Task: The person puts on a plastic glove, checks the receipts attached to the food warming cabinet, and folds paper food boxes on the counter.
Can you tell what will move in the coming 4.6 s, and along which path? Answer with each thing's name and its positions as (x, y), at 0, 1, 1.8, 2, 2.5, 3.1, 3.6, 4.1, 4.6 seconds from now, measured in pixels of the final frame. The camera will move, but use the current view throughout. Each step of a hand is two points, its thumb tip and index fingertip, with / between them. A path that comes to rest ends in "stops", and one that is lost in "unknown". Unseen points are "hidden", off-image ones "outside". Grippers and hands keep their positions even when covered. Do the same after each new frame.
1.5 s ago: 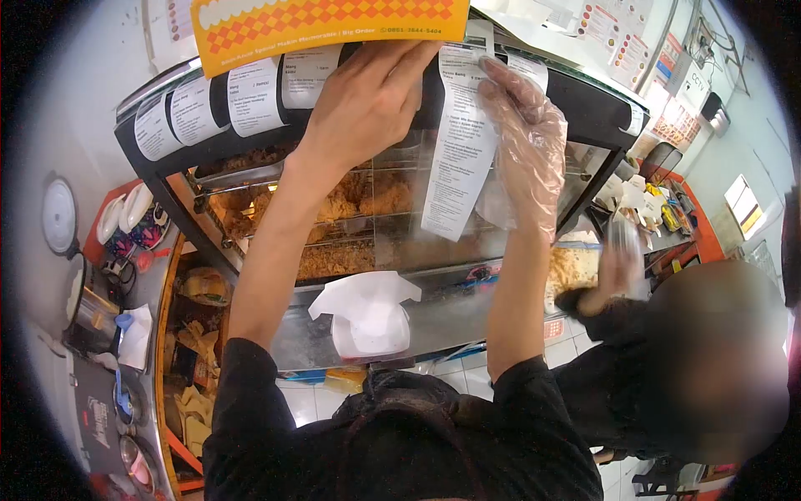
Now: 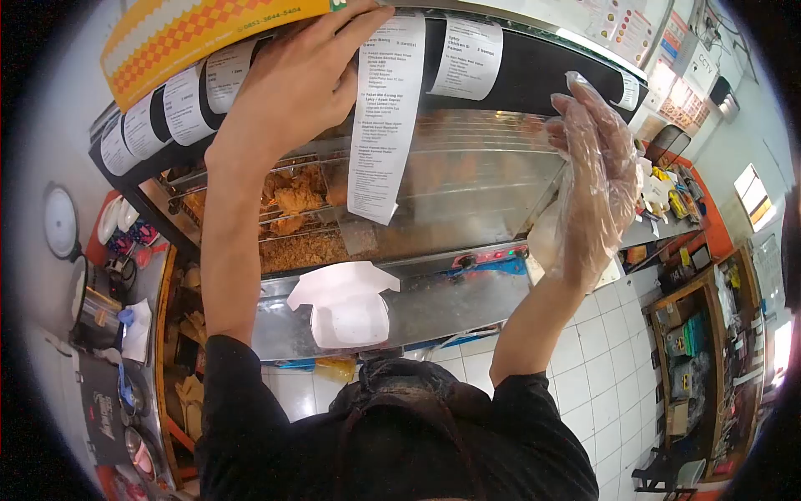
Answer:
left hand: (352, 66)/(390, 15) (427, 43)/(394, 15) (429, 52)/(392, 10) (419, 78)/(393, 29) (307, 213)/(303, 220) (297, 285)/(299, 297) (302, 302)/(304, 312) (305, 310)/(306, 319) (306, 318)/(306, 327)
right hand: (575, 107)/(575, 85) (560, 137)/(557, 118) (557, 155)/(555, 135) (559, 162)/(556, 140) (536, 200)/(536, 187) (475, 257)/(469, 247) (436, 293)/(428, 286) (435, 298)/(428, 291) (436, 305)/(430, 297)

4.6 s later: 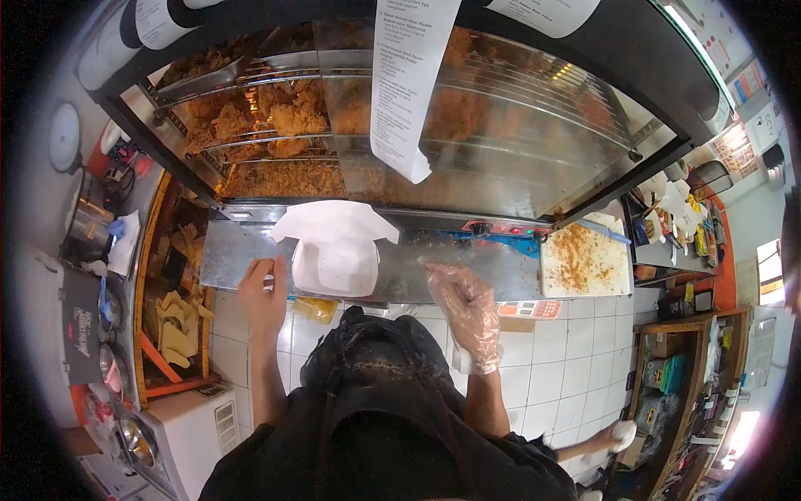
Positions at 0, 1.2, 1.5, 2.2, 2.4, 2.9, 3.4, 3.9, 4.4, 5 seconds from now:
small white paper food box: (335, 250) (327, 255) (297, 248) (252, 248) (262, 247) stops
left hand: (281, 259)/(281, 269) (296, 277)/(292, 276) (288, 267)/(274, 262) (255, 271)/(242, 266) (238, 274)/(225, 277) (142, 257)/(129, 255) (154, 224)/(126, 217) outside outside outside
right hand: (433, 280)/(428, 268) (364, 293)/(368, 279) (335, 282)/(353, 258) (306, 358)/(295, 322) (635, 74)/outside unknown

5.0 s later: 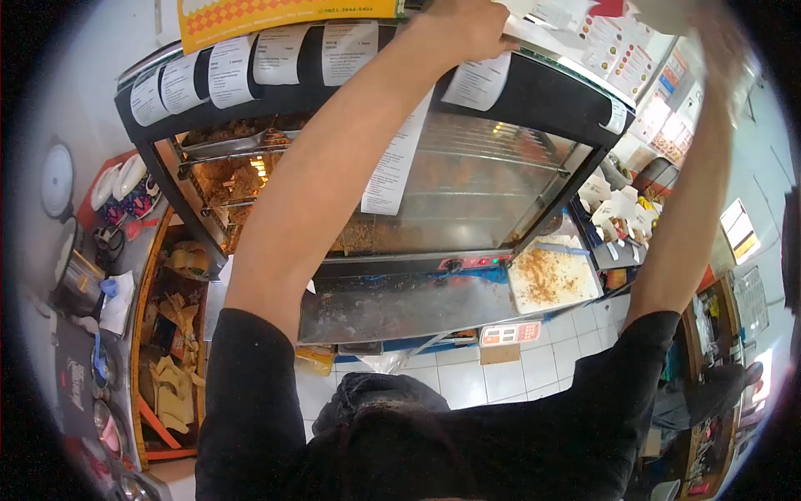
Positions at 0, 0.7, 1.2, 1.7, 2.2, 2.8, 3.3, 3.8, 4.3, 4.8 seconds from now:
red and white paper food box: (638, 13) (498, 382) (402, 331) (395, 327) (393, 334) (358, 342) (380, 354) (366, 354) (382, 341) (372, 350)
left hand: (509, 46)/(492, 19) (468, 354)/(466, 342) (364, 322)/(359, 310) (359, 333)/(354, 331) (354, 333)/(349, 327) (325, 339)/(323, 329) (337, 347)/(336, 337) (321, 347)/(319, 336) (330, 330)/(343, 330) (345, 345)/(345, 339)
right hand: outside (533, 287)/(539, 270) (439, 340)/(455, 320) (439, 329)/(449, 320) (442, 335)/(435, 337) (485, 345)/(477, 345) (457, 356)/(449, 356) (445, 361)/(446, 367) (419, 357)/(432, 331) (449, 335)/(413, 334)

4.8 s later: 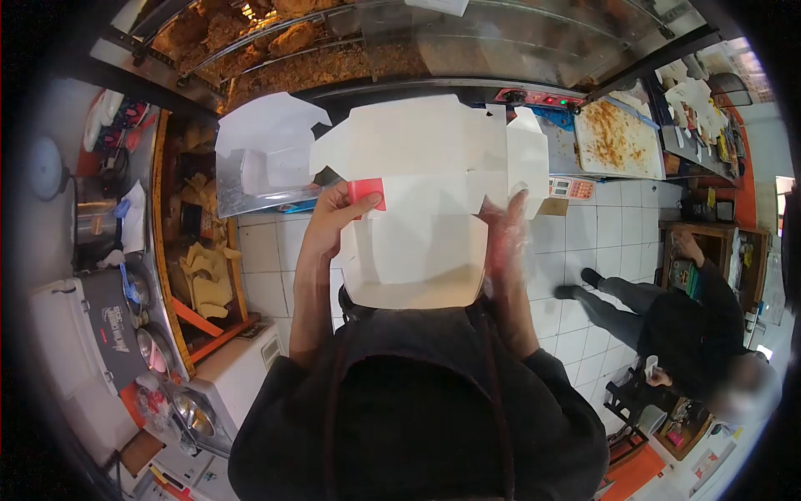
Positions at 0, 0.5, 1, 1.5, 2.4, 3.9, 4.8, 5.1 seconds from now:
red and white paper food box: (413, 204) (384, 206) (376, 203) (444, 174) (489, 234) (536, 212) (386, 174) (387, 168)
left hand: (376, 200)/(377, 190) (360, 192)/(365, 187) (322, 177)/(308, 155) (433, 228)/(432, 227) (460, 263)/(459, 269) (451, 205)/(449, 186) (320, 199)/(325, 192) (332, 200)/(335, 194)
right hand: (516, 191)/(466, 182) (457, 188)/(464, 172) (444, 192)/(452, 165) (497, 201)/(503, 189) (472, 275)/(477, 250) (509, 200)/(498, 175) (552, 208)/(539, 217) (491, 191)/(471, 198)

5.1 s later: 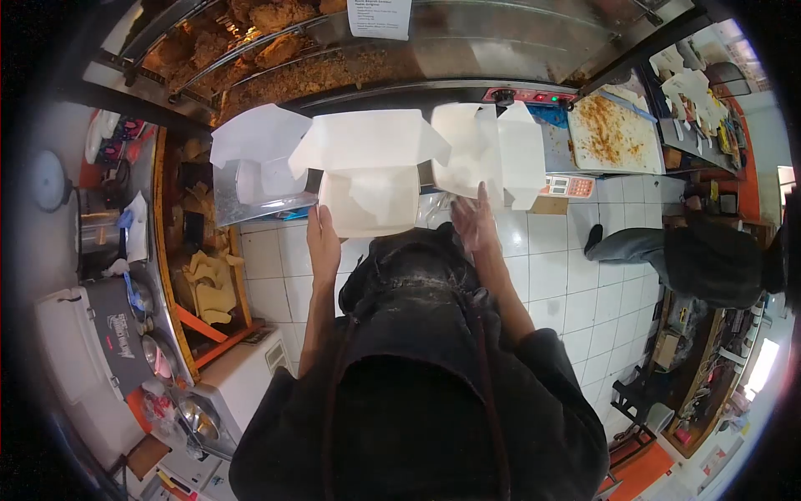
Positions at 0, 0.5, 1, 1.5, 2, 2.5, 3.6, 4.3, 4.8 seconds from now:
red and white paper food box: (368, 175) (384, 141) stops
red and white paper food box: (488, 155) (543, 202) (493, 201) (511, 212) (477, 201) (528, 192) (527, 257) (524, 225) (524, 232)
left hand: (322, 207)/(326, 201) (365, 188)/(342, 184) (403, 181)/(409, 174) (402, 215)/(425, 173) (395, 198)/(396, 173) (449, 210)/(440, 172) (480, 271)/(481, 278) (439, 195)/(431, 180) (446, 186)/(456, 171)
right hand: (482, 192)/(463, 200) (548, 247)/(547, 245) (546, 233)/(526, 219) (579, 240)/(535, 202) (511, 216)/(522, 190) (559, 230)/(559, 227) (510, 271)/(524, 251) (501, 300)/(506, 281) (514, 233)/(530, 197)

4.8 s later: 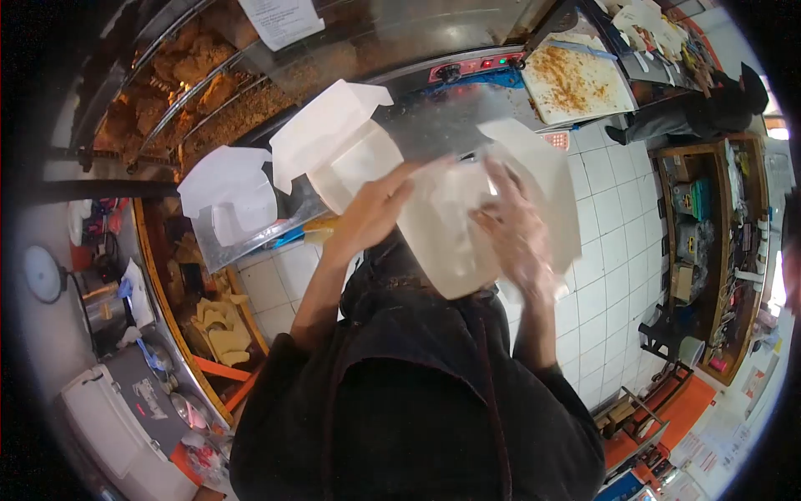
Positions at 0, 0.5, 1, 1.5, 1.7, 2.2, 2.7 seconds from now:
red and white paper food box: (482, 213) (488, 217) (478, 163) (481, 123) (474, 111) (464, 107) (462, 106)
left hand: (404, 181)/(412, 163) (432, 190)/(432, 178) (402, 160)/(402, 155) (429, 174)/(406, 142) (390, 194)/(387, 168) (377, 194)/(386, 176) (400, 182)/(381, 164)
right hand: (483, 212)/(491, 170) (489, 187)/(474, 169) (469, 186)/(463, 159) (518, 155)/(528, 138) (509, 144)/(515, 128) (498, 132)/(504, 119) (527, 121)/(541, 109)

